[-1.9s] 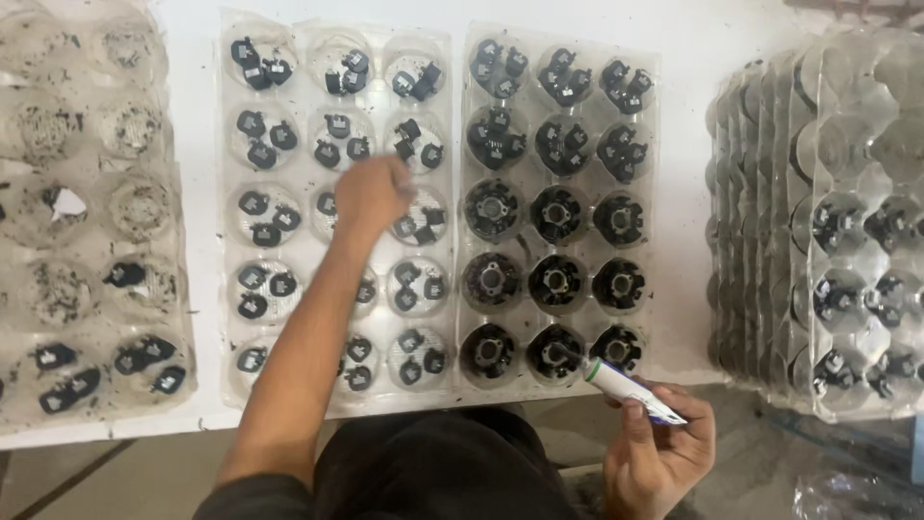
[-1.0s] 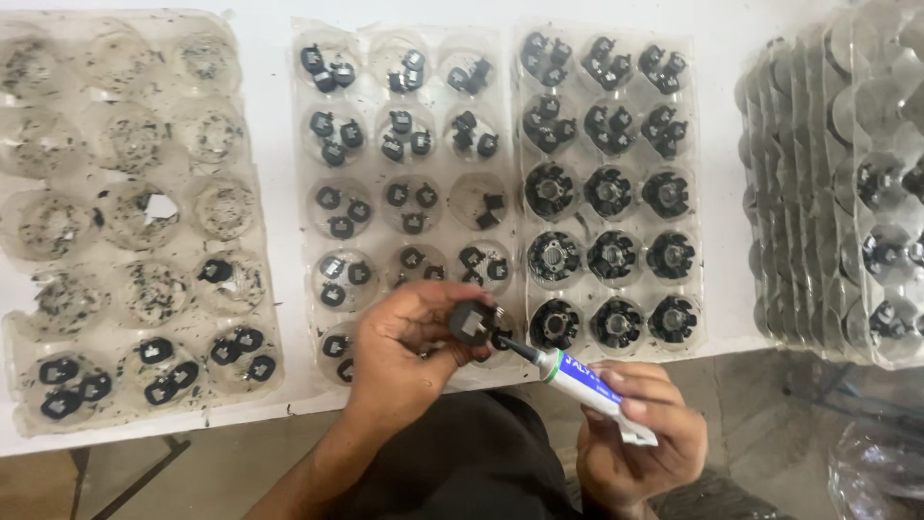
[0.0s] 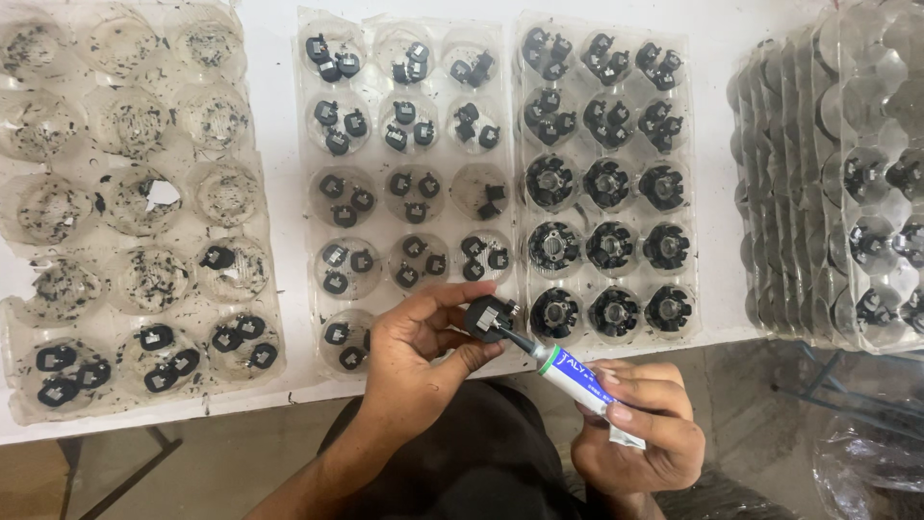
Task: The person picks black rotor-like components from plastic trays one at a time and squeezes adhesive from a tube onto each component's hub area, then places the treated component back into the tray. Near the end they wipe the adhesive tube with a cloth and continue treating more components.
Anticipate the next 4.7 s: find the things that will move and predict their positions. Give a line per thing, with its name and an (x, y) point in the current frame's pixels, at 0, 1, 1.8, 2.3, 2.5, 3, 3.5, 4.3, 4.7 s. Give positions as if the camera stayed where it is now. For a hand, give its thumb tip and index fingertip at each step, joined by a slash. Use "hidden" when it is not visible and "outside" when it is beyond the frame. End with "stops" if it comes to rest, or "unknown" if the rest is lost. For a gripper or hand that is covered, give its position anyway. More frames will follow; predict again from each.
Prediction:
white and blue adhesive tube: (577, 381) (610, 420) (594, 431) (568, 405) (555, 394) (544, 380) (601, 362) (642, 368) (640, 370)
small black coil component: (488, 318) (517, 348) (486, 359) (494, 355) (481, 349) (468, 335) (430, 206) (439, 192) (438, 188)
left hand: (492, 345)/(490, 291) (505, 372)/(514, 327) (463, 380)/(479, 338) (484, 378)/(500, 333) (469, 375)/(488, 330) (449, 349)/(474, 320) (437, 220)/(424, 189) (453, 209)/(431, 207) (462, 209)/(437, 209)
right hand: (580, 382)/(623, 400) (618, 446)/(665, 450) (630, 460)/(645, 458) (579, 420)/(618, 429) (559, 398)/(602, 414) (547, 382)/(590, 398) (602, 372)/(644, 377) (642, 379)/(682, 382) (640, 381)/(678, 385)

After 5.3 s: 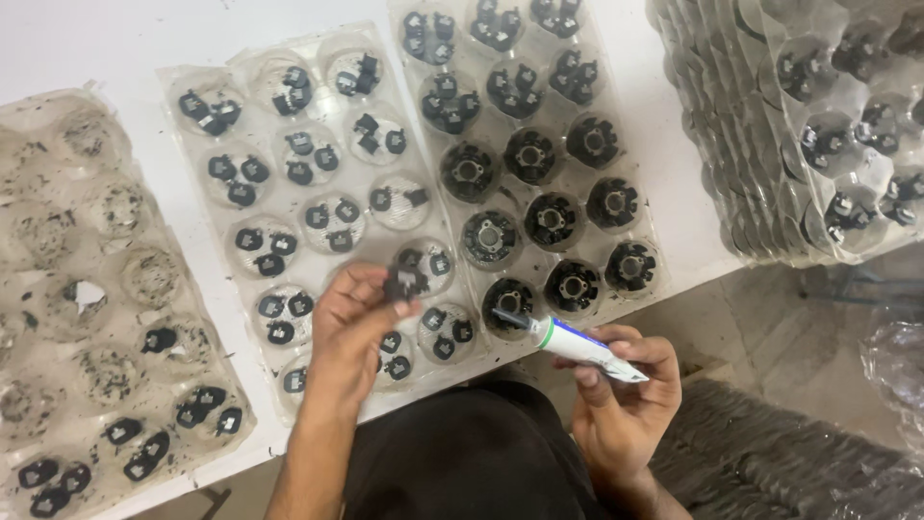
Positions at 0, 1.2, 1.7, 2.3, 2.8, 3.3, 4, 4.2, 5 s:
white and blue adhesive tube: (580, 347) (520, 400) (516, 397) (515, 398) (520, 384) (581, 347) (635, 313) (636, 302) (587, 315)
small black coil component: (406, 282) (411, 357) (421, 353) (428, 371) (427, 365) (396, 252) (396, 223) (397, 222) (400, 216)
small black coil component: (416, 198) (416, 198) (416, 198) (416, 198) (416, 198) (416, 198) (416, 198) (416, 198) (448, 285)
left hand: (401, 305)/(390, 270) (419, 384)/(405, 323) (435, 378)/(420, 315) (414, 398)/(442, 339) (409, 387)/(440, 335) (408, 261)/(389, 234) (418, 229)/(389, 241) (418, 214)/(390, 204) (464, 297)/(444, 266)
right hand: (587, 370)/(618, 348) (534, 400)/(563, 414) (528, 396)/(556, 411) (522, 391)/(562, 406) (528, 380)/(558, 393) (588, 352)/(630, 358) (636, 320)/(679, 318) (635, 313)/(678, 306) (596, 338)/(624, 314)

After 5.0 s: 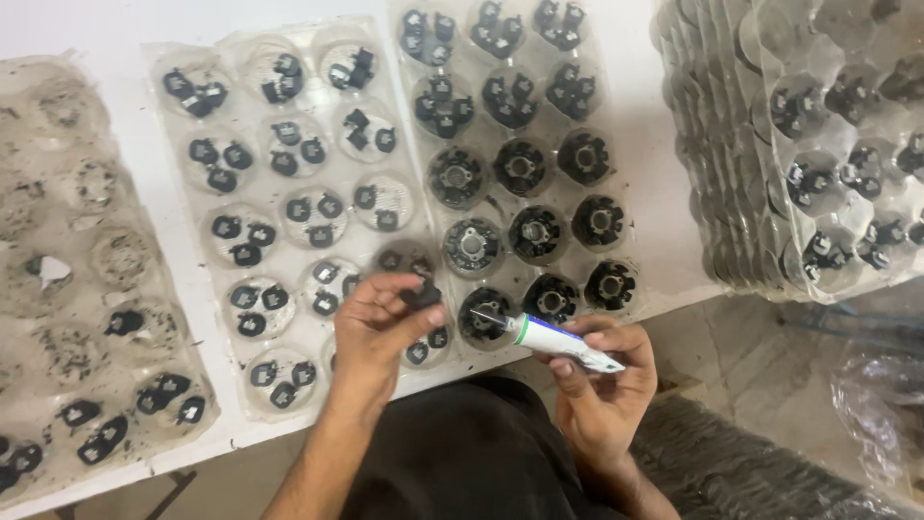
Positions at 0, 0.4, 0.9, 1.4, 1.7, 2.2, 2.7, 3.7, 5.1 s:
white and blue adhesive tube: (557, 341) (516, 398) (478, 424) (471, 430) (471, 429) (476, 423) (474, 409) (620, 424) (875, 426)
small black coil component: (423, 296) (396, 359) (379, 370) (376, 371) (375, 367) (400, 385) (389, 380) (399, 198) hidden
left hand: (438, 311)/(421, 277) (416, 376)/(394, 331) (395, 396)/(376, 334) (392, 397)/(374, 338) (389, 392)/(374, 337) (396, 411)/(417, 354) (373, 402)/(411, 351) (406, 208)/(399, 191) (901, 440)/(896, 432)
right hand: (563, 365)/(594, 343) (523, 402)/(559, 412) (479, 421)/(513, 442) (474, 426)/(502, 452) (487, 429)/(504, 450) (488, 418)/(516, 446) (483, 404)/(509, 427) (625, 434)/(664, 447) (872, 444)/(866, 435)

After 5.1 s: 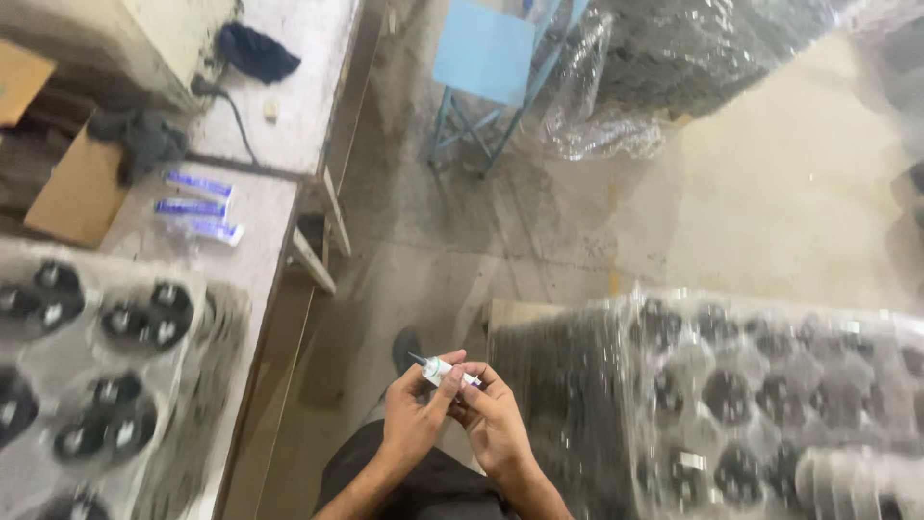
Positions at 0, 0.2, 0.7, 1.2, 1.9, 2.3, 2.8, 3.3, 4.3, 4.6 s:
white and blue adhesive tube: (445, 373) (463, 270) (467, 91) outside outside outside outside outside outside outside
left hand: (457, 373)/(459, 355) (476, 264)/(476, 252) (453, 108)/(442, 96) (412, 29)/(403, 30) outside outside/(243, 18) outside outside outside outside
right hand: (466, 381)/(463, 370) (482, 280)/(480, 269) (484, 91)/(479, 87) outside outside outside outside outside outside outside

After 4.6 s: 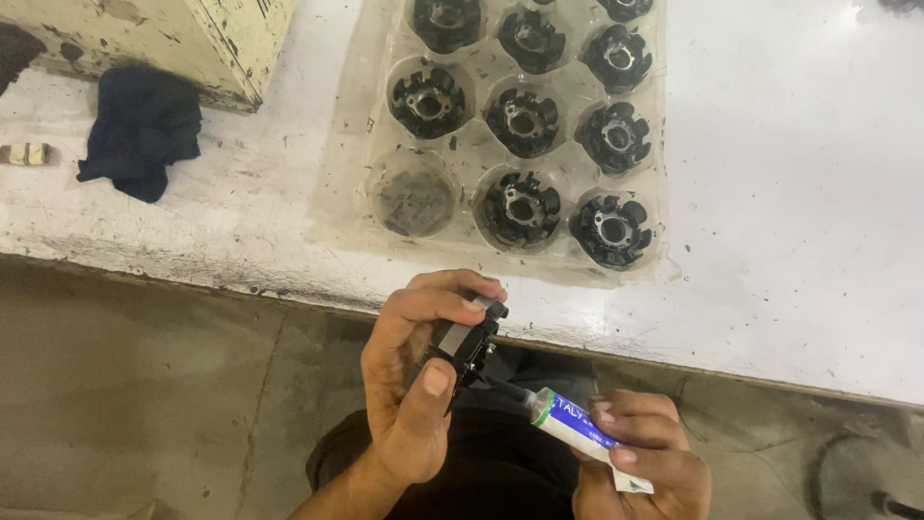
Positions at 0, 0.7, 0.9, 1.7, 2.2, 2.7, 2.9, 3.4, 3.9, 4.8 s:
white and blue adhesive tube: (577, 428) (574, 429) (574, 427) (595, 431) (581, 428) (569, 426) (568, 420) (604, 427) (607, 424) (595, 397)
black rotor with metal hub: (462, 341) (480, 335) (475, 331) (463, 352) (465, 352) (466, 350) (459, 343) (424, 204) (414, 200) (414, 200)
black rotor with metal hub: (429, 103) (429, 103) (429, 103) (429, 103) (429, 103) (429, 103) (429, 103) (429, 103) (429, 103) (464, 335)
left hand: (444, 364)/(470, 311) (469, 348)/(492, 306) (465, 346)/(488, 305) (409, 338)/(451, 295) (408, 329)/(456, 300) (413, 324)/(470, 304) (404, 318)/(460, 301) (410, 166)/(416, 162) (469, 118)/(431, 118) (437, 355)/(464, 270)
right hand: (574, 427)/(624, 444) (584, 441)/(610, 453) (586, 446)/(608, 452) (585, 425)/(639, 452) (582, 425)/(625, 449) (578, 434)/(604, 446) (575, 430)/(614, 438) (609, 436)/(653, 441) (609, 433)/(651, 435) (603, 418)/(626, 396)

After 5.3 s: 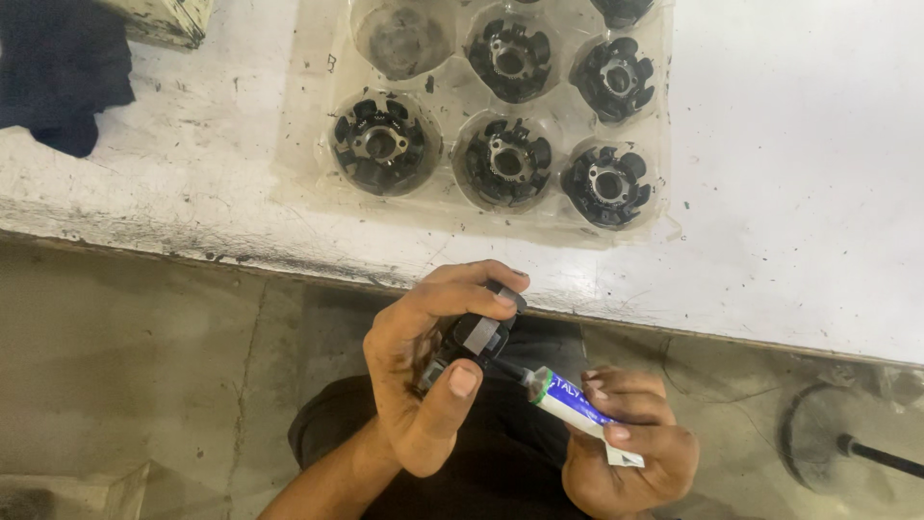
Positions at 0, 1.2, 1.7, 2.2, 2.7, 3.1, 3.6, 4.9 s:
white and blue adhesive tube: (575, 407) (573, 410) (594, 398) (584, 404) (574, 400) (673, 426) (613, 408) (637, 332)
black rotor with metal hub: (471, 338) (469, 319) (465, 326) (470, 326) (468, 321) (408, 241) (398, 32) (421, 7)
black rotor with metal hub: (510, 58) (510, 58) (510, 58) (510, 58) (510, 58) (510, 58) (510, 58) (530, 355)
left hand: (473, 363)/(496, 314) (461, 339)/(486, 295) (405, 309)/(458, 262) (420, 305)/(470, 274) (416, 298)/(471, 278) (352, 217)/(402, 192) outside (490, 418)/(505, 267)
right hand: (572, 413)/(618, 426) (584, 418)/(614, 429) (594, 398)/(645, 416) (586, 399)/(635, 420) (580, 398)/(616, 415) (669, 421)/(734, 445) (613, 418)/(658, 424) (647, 351)/(660, 330)

